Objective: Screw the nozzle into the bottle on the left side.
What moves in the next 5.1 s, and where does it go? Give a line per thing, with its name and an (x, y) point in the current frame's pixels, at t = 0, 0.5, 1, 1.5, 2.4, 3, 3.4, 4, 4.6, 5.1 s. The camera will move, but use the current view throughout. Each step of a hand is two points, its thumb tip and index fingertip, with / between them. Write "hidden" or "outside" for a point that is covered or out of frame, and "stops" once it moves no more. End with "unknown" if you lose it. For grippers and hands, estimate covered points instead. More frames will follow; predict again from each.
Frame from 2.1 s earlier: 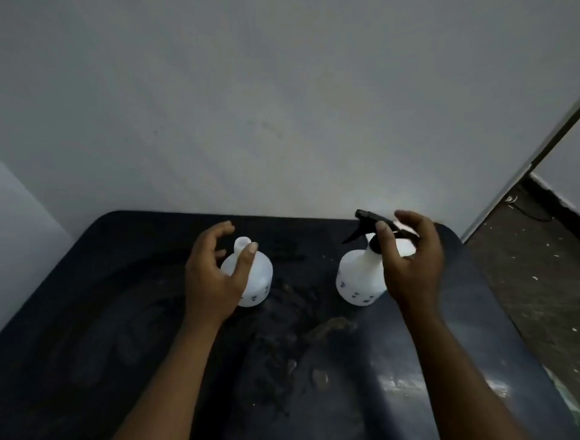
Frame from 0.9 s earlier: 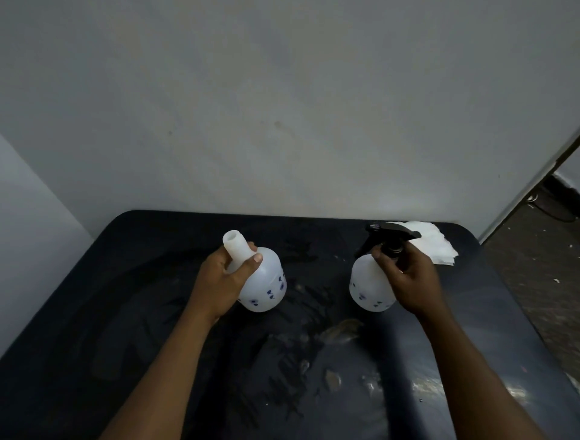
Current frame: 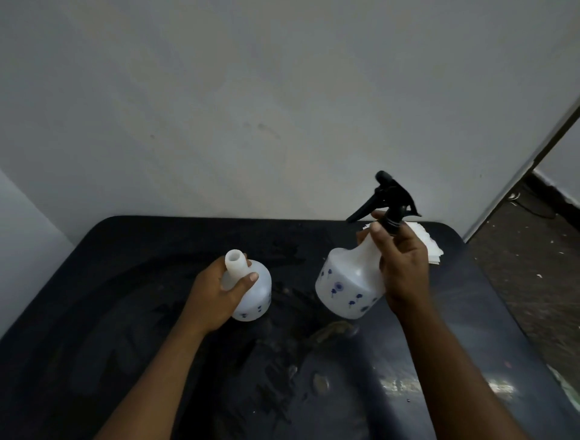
white plastic bottle with blue flowers: (352, 279) (345, 282) (333, 281) (331, 278) (336, 291) (330, 281) (331, 282) (340, 292) (334, 300) (333, 293)
black trigger spray nozzle: (391, 196) (372, 199) (358, 188) (359, 186) (376, 185) (368, 189) (371, 190) (385, 183) (410, 166) (430, 153)
left hand: (253, 275)/(250, 261) (264, 278)/(241, 243) (366, 326)/(313, 248) (346, 313)/(321, 256) (343, 311)/(332, 272) (342, 308)/(324, 268) (345, 311)/(321, 265) (357, 326)/(323, 256) (357, 337)/(324, 276) (349, 319)/(311, 268)
right hand: (374, 225)/(372, 212) (356, 230)/(357, 214) (345, 217)/(346, 213) (353, 219)/(349, 217) (382, 220)/(348, 203) (346, 213)/(344, 220) (355, 210)/(345, 218) (363, 213)/(362, 207) (386, 199)/(379, 183) (403, 184)/(398, 169)

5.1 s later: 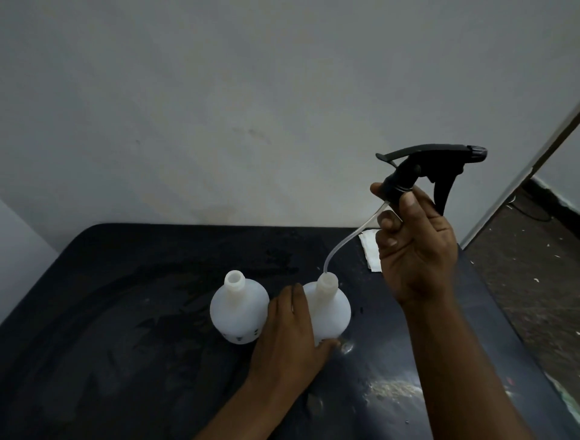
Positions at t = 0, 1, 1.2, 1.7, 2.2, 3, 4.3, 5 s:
white plastic bottle with blue flowers: (239, 308) (245, 302) (247, 291) (266, 276) (266, 279) (263, 285) (252, 276) (254, 284)
white plastic bottle with blue flowers: (327, 308) (308, 324) stops
black trigger spray nozzle: (430, 163) (468, 152) (462, 153) (460, 149) (459, 144) (283, 198) (260, 194) (259, 202)
left hand: (344, 336)/(304, 281) (277, 339)/(246, 293) (271, 320)/(246, 286) (287, 311)/(266, 251) (285, 314)/(267, 251) (296, 319)/(282, 267) (282, 290)/(257, 241) (286, 297)/(263, 250)
right hand: (400, 196)/(395, 181) (429, 182)/(423, 167) (425, 182)/(413, 167) unknown

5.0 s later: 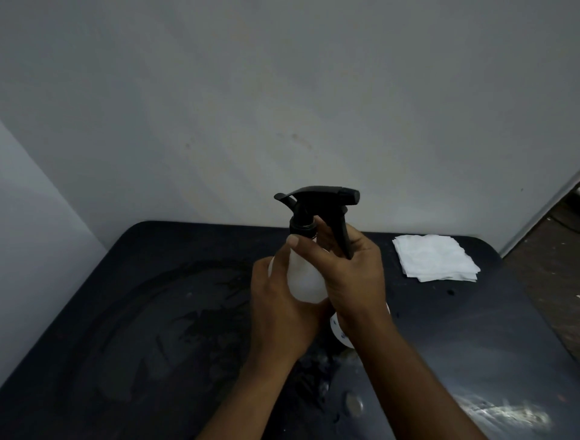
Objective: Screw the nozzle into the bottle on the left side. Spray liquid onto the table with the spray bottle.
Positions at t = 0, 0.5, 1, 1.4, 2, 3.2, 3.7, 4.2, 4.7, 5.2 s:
white plastic bottle with blue flowers: (304, 279) (309, 320) (292, 295) (306, 296) (303, 298) (298, 294) (296, 289) (310, 357) (324, 383) (338, 390)
black trigger spray nozzle: (319, 201) (308, 245) (327, 209) (336, 210) (323, 199) (317, 193) (327, 190) (317, 207) (292, 264) (288, 284)
left hand: (336, 293)/(309, 249) (325, 354)/(320, 275) (302, 329)/(290, 251) (320, 327)/(306, 258) (308, 326)/(298, 256) (306, 322)/(296, 256) (306, 321)/(293, 249) (293, 345)/(324, 308) (169, 213)/(193, 220) (207, 264)/(230, 277)
right hand: (290, 243)/(303, 224) (316, 254)/(301, 236) (306, 237)/(309, 220) (301, 239)/(322, 219) (307, 233)/(305, 207) (311, 236)/(307, 226) (311, 229)/(318, 218) (293, 259)/(269, 231) (270, 290)/(269, 292) (266, 308)/(270, 315)

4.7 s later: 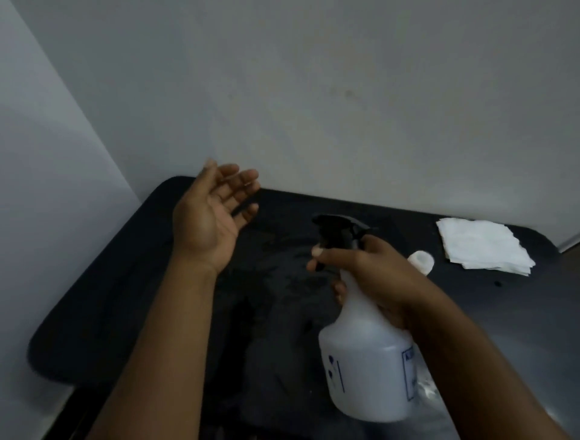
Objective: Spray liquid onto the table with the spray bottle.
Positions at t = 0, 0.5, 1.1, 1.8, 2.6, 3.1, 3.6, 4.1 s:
white plastic bottle with blue flowers: (367, 356) (380, 358) (389, 377) (338, 329) (340, 358) (440, 371) (429, 347) (359, 252)
black trigger spray nozzle: (341, 230) (333, 250) (322, 283) (258, 251) (241, 289) (343, 283) (346, 260) (342, 159)
left hand: (215, 161)/(239, 170) (247, 220)/(270, 237) (204, 191)/(231, 203) (154, 160)/(194, 177) (100, 157)/(149, 167) (137, 152)/(182, 165) (155, 152)/(196, 165) (157, 154)/(194, 167)
right hand: (315, 254)/(313, 256) (308, 272)/(309, 280) (307, 296)/(322, 310) (247, 268)/(261, 284) (237, 311)/(248, 317) (335, 300)/(350, 316) (332, 275)/(347, 288) (314, 149)/(336, 162)

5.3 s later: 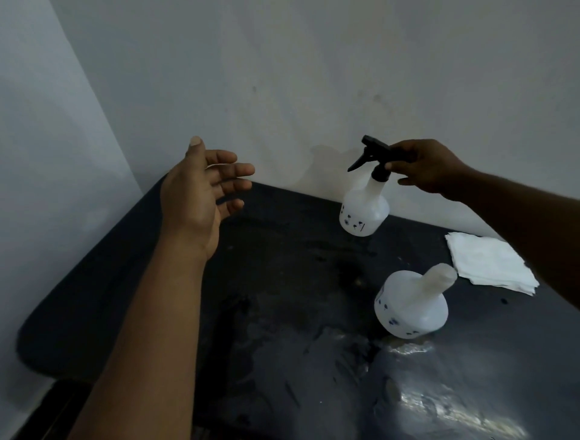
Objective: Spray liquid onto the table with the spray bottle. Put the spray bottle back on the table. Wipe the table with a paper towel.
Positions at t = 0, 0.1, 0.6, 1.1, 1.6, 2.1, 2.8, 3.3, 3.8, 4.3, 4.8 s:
white plastic bottle with blue flowers: (412, 301) (412, 301) (417, 305) (410, 256) (421, 210) (414, 217) stops
white paper towel: (490, 261) (490, 261) (490, 261) (490, 261) (490, 261) (490, 261) (490, 261) (490, 261) (490, 261) (507, 259) (486, 269)
left hand: (194, 139)/(234, 158) (190, 135)/(234, 155) (195, 131)/(240, 154) (235, 137)/(275, 161) (254, 125)/(311, 146) (262, 126)/(323, 149) (289, 129)/(350, 155) (420, 172)/(470, 202) (446, 201)/(501, 228) (504, 236)/(546, 276) (479, 224)/(520, 259)
right hand: (387, 168)/(383, 155) (383, 159)/(390, 146) (444, 306)/(439, 282) (426, 228)/(419, 214) (432, 181)/(430, 171) (435, 189)/(426, 175) (435, 189)/(439, 172) (510, 243)/(508, 236) (467, 264)/(478, 263) (483, 263)/(477, 265) (483, 272)/(478, 272)

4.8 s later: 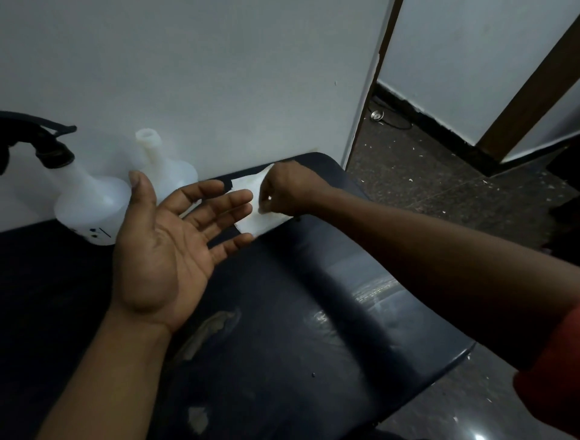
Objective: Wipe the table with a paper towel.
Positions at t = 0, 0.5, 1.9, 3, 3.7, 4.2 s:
white paper towel: (256, 201) (257, 195) (237, 190) (127, 350) outside (12, 344)
left hand: (139, 173)/(227, 188) (117, 170)/(207, 180) (200, 198)/(162, 179) (19, 330)/outside outside outside
right hand: (263, 204)/(262, 205) (248, 235)/(254, 229) (235, 132)/(237, 140) (100, 379)/(123, 318) outside outside/(14, 322)

